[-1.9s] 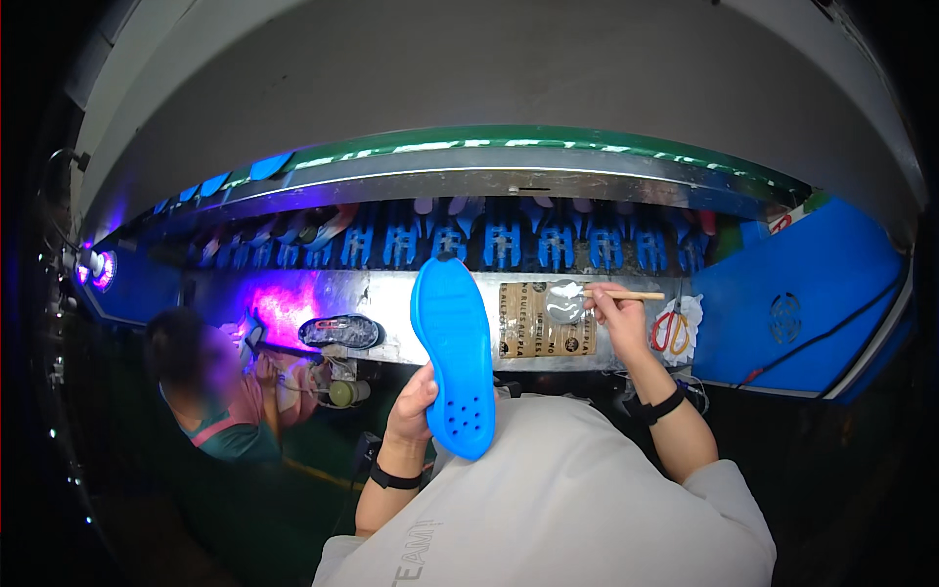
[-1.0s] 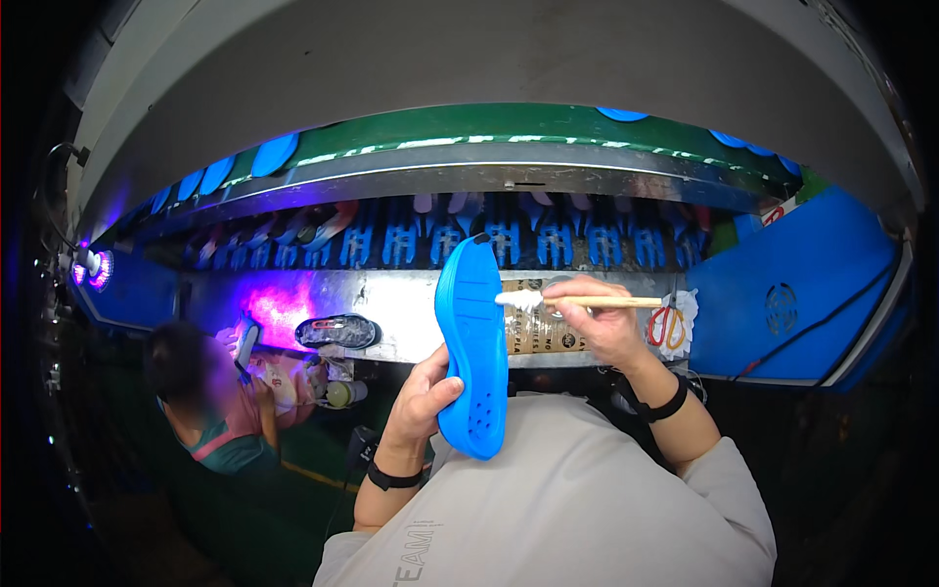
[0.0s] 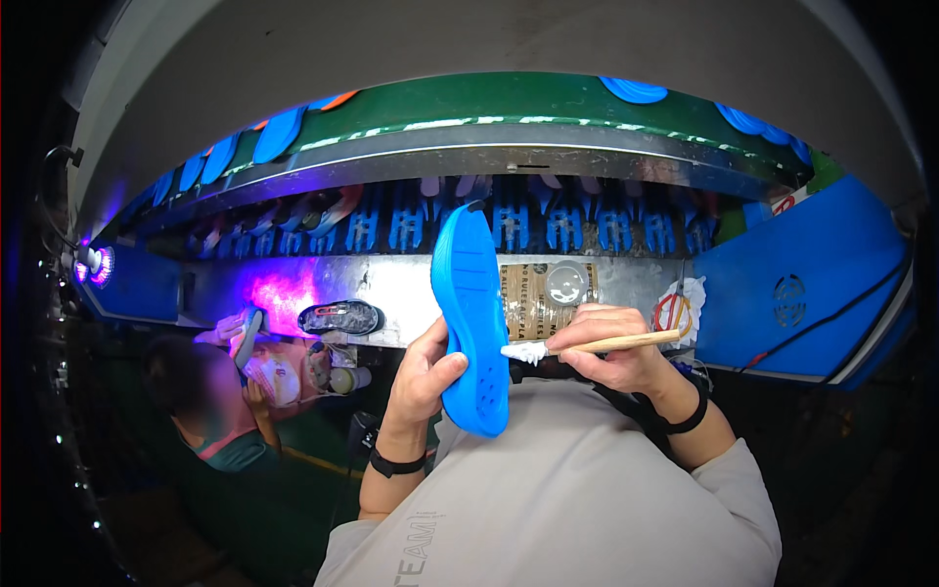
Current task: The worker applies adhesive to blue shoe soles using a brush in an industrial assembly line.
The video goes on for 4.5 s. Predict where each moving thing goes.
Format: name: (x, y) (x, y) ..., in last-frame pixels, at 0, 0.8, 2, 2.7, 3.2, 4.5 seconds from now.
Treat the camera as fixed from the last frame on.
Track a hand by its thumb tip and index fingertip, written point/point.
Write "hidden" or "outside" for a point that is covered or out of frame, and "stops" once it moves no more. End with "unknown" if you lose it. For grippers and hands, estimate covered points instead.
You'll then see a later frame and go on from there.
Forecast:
wooden-handled glue brush: (591, 345) (616, 299) (610, 275) (591, 280) (597, 283) (586, 335)
blue shoe sole: (471, 320) (431, 318) hidden hidden hidden (432, 95)
blue shoe sole: hidden hidden (357, 181) (374, 184) (414, 256) (438, 272)
left hand: (464, 359)/(476, 308) (396, 326)/(452, 309) (337, 143)/(321, 132) (330, 182)/(392, 160) (426, 332)/(419, 250) (454, 369)/(444, 269)
right hand: (565, 354)/(556, 345) (612, 298)/(596, 293) (591, 270)/(586, 276) (579, 281)/(578, 280) (580, 285)/(571, 276) (562, 342)/(552, 333)

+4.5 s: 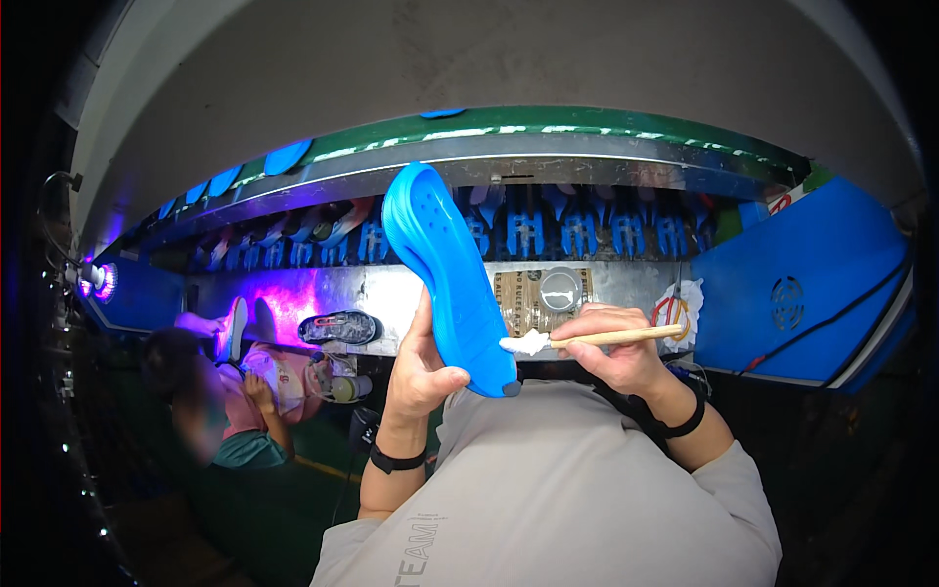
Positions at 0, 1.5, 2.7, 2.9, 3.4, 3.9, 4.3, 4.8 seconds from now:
wooden-handled glue brush: (591, 339) (590, 327) (642, 307) (632, 312) (591, 290) (575, 285) (593, 281) (556, 296)
blue shoe sole: (450, 282) (473, 260) (447, 268) hidden hidden hidden hidden hidden
blue shoe sole: hidden hidden hidden hidden hidden (378, 317) (451, 354) (444, 349)
left hand: (468, 374)/(455, 279) (468, 338)/(454, 249) (386, 284)/(468, 258) (313, 133)/(357, 115) (270, 171)/(269, 166) (282, 270)/(305, 258) (433, 373)/(462, 330) (425, 375)/(447, 327)
right hand: (569, 346)/(559, 338) (568, 330)/(561, 313) (635, 307)/(623, 296) (629, 313)/(617, 301) (579, 293)/(577, 286) (563, 284)/(565, 289) (579, 281)/(573, 289) (538, 302)/(527, 291)

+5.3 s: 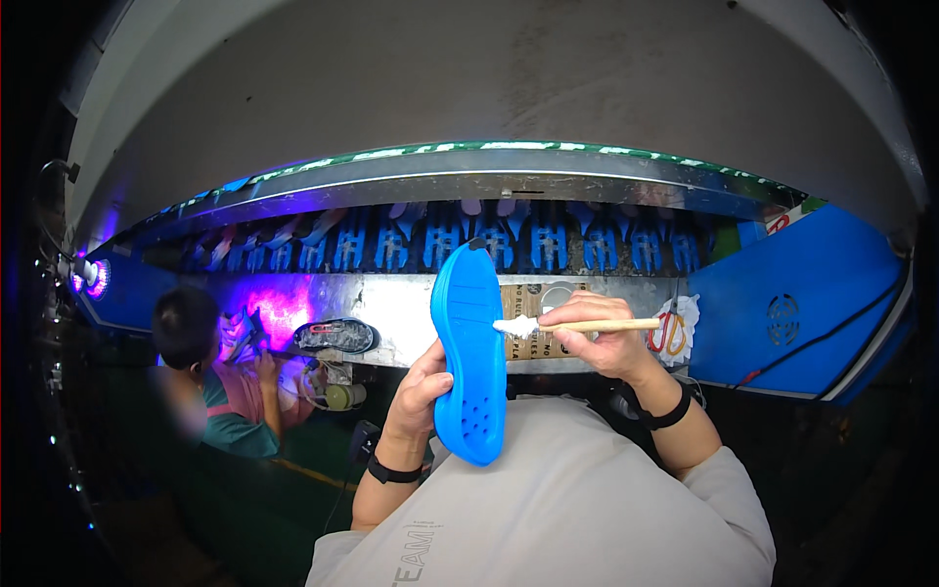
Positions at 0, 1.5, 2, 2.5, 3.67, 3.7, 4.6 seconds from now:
wooden-handled glue brush: (577, 326) (569, 364) (603, 346) (605, 351) (578, 294) (579, 293) (559, 294)
blue shoe sole: (469, 352) (432, 335) (365, 325) hidden hidden hidden hidden
blue shoe sole: hidden hidden hidden hidden (319, 186) (323, 193) (418, 293)
left hand: (449, 378)/(473, 332) (418, 363)/(440, 315) (340, 343)/(397, 306) (335, 90)/(360, 83) (296, 197)/(314, 192) (294, 206)/(319, 197) (414, 370)/(420, 285)
right hand: (556, 334)/(548, 323) (549, 375)/(535, 365) (606, 354)/(582, 343) (603, 356)/(586, 346) (567, 293)/(571, 297) (569, 293)/(571, 296) (537, 301)/(525, 283)

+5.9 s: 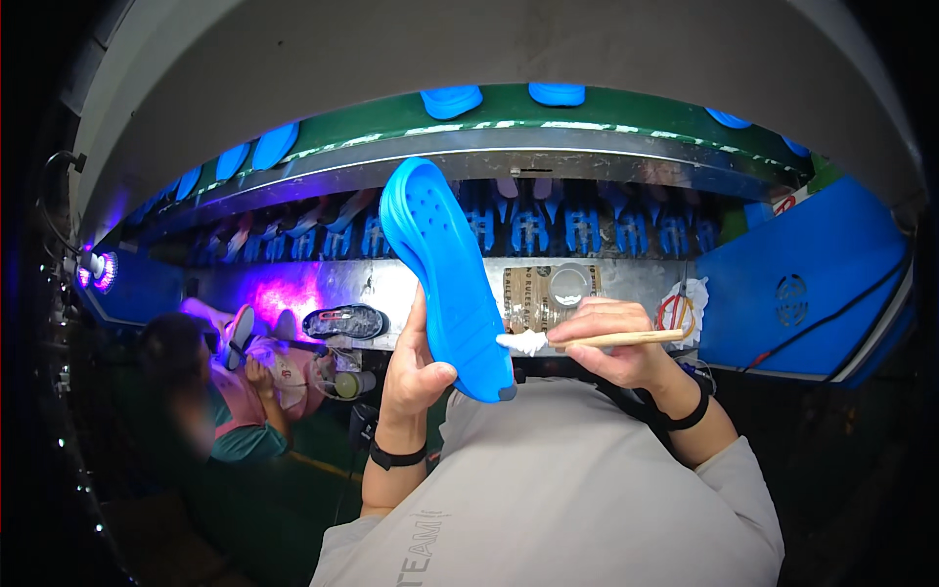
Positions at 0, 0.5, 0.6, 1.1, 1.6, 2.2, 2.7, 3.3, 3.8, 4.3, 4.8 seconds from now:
wooden-handled glue brush: (590, 340) (585, 347) (586, 347) (599, 329) (623, 312) (625, 296) (576, 286) (593, 286) (563, 290) (561, 294) (554, 302)
blue shoe sole: (448, 282) (439, 281) (433, 282) (397, 290) (405, 265) hidden hidden (438, 105) stops
blue shoe sole: hidden hidden hidden hidden hidden hidden (268, 198) (449, 348) (455, 336) (449, 333) (438, 329)
left hand: (451, 368)/(452, 277) (450, 375)/(442, 277) (447, 374)/(441, 276) (341, 332)/(425, 285) (338, 299)/(435, 263) (255, 144)/(271, 130) (228, 211)/(237, 194) (437, 379)/(467, 331) (439, 373)/(461, 319) (429, 371)/(461, 318) (419, 366)/(451, 314)
right hand: (569, 348)/(559, 336) (566, 356)/(552, 344) (564, 359)/(553, 348) (592, 342)/(572, 327) (613, 318)/(599, 307) (609, 298)/(600, 292) (568, 286)/(570, 286) (581, 288)/(583, 284) (548, 293)/(539, 280) (544, 307)/(533, 294) (536, 312)/(524, 299)

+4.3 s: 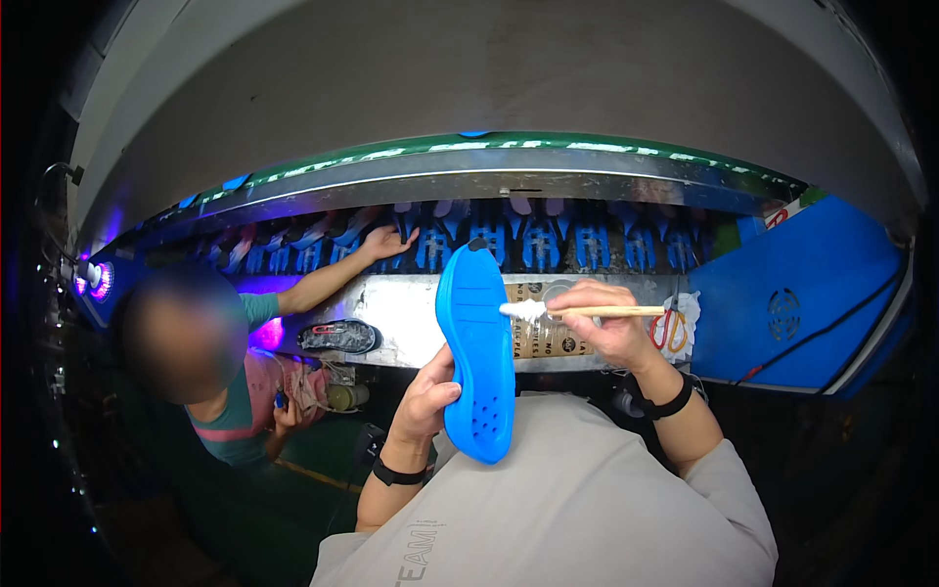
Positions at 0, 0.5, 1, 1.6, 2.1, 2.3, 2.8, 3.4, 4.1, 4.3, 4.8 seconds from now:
wooden-handled glue brush: (581, 311) (575, 319) (568, 356) (587, 351) (601, 349) (604, 345) (600, 324) (565, 302) (582, 301) (559, 303) (530, 311)
blue shoe sole: (475, 351) (463, 348) (447, 351) (381, 347) (345, 293) (319, 228) hidden hidden (350, 139) stops
blue shoe sole: hidden hidden hidden hidden hidden hidden hidden (307, 212) (350, 260) (400, 298) (431, 320)
left hand: (456, 388)/(480, 336) (446, 384)/(471, 332) (436, 385)/(459, 331) (366, 361)/(424, 331) (334, 305)/(391, 270) (317, 191)/(373, 171) (272, 150)/(288, 144) (290, 184)/(299, 186) (356, 326)/(362, 255) (396, 375)/(409, 304) (415, 410)/(438, 326)
right hand: (565, 324)/(554, 312) (558, 329)/(547, 317) (550, 371)/(537, 362) (582, 363)/(562, 354) (597, 360)/(577, 351) (599, 354)/(581, 344) (586, 328)/(577, 323) (558, 303)/(559, 304) (566, 306)/(562, 299) (545, 310)/(533, 299) (513, 319)/(503, 304)

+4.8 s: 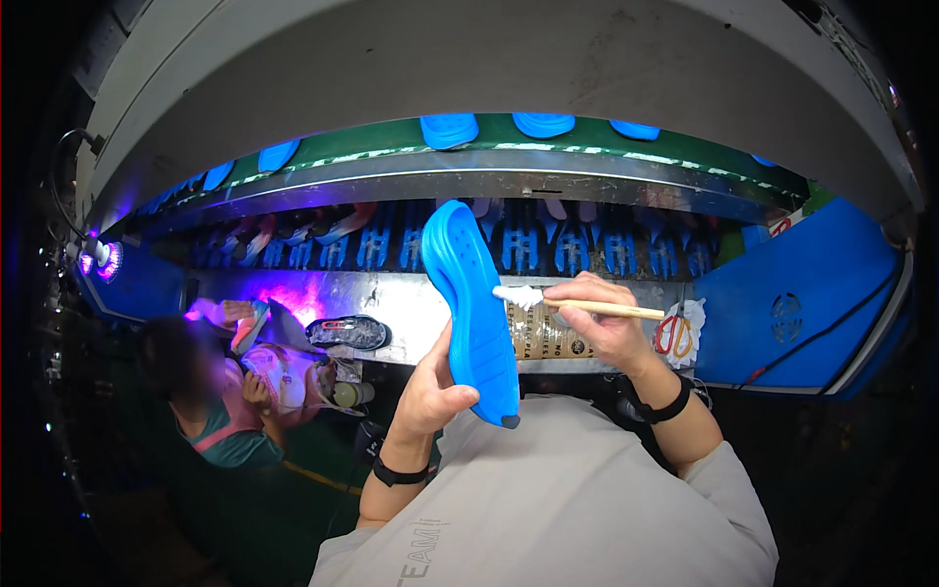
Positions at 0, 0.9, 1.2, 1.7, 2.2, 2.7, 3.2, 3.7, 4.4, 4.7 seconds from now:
wooden-handled glue brush: (578, 304) (580, 352) (589, 340) (578, 340) (630, 306) (609, 313) (579, 302) (585, 300) (554, 296) (557, 295)
blue shoe sole: (472, 314) (441, 294) (439, 289) (428, 282) (367, 186) (391, 165) (415, 145) (440, 127) stops
blue shoe sole: hidden hidden hidden hidden hidden hidden (312, 214) (452, 344) stops
left hand: (478, 394)/(486, 317) (451, 380)/(459, 298) (453, 378)/(462, 298) (433, 362)/(452, 290) (322, 148)/(395, 131) (262, 131)/(274, 125) (236, 226)/(241, 216) (422, 370)/(469, 330) (434, 372)/(461, 328) (429, 371)/(457, 326)
right hand: (562, 311)/(553, 297) (562, 361)/(549, 352) (570, 353)/(557, 340) (558, 350)/(546, 338) (622, 306)/(611, 296) (592, 314)/(586, 308) (575, 302)/(574, 304) (578, 301)/(577, 295) (539, 303)/(530, 290) (536, 306)/(527, 295)

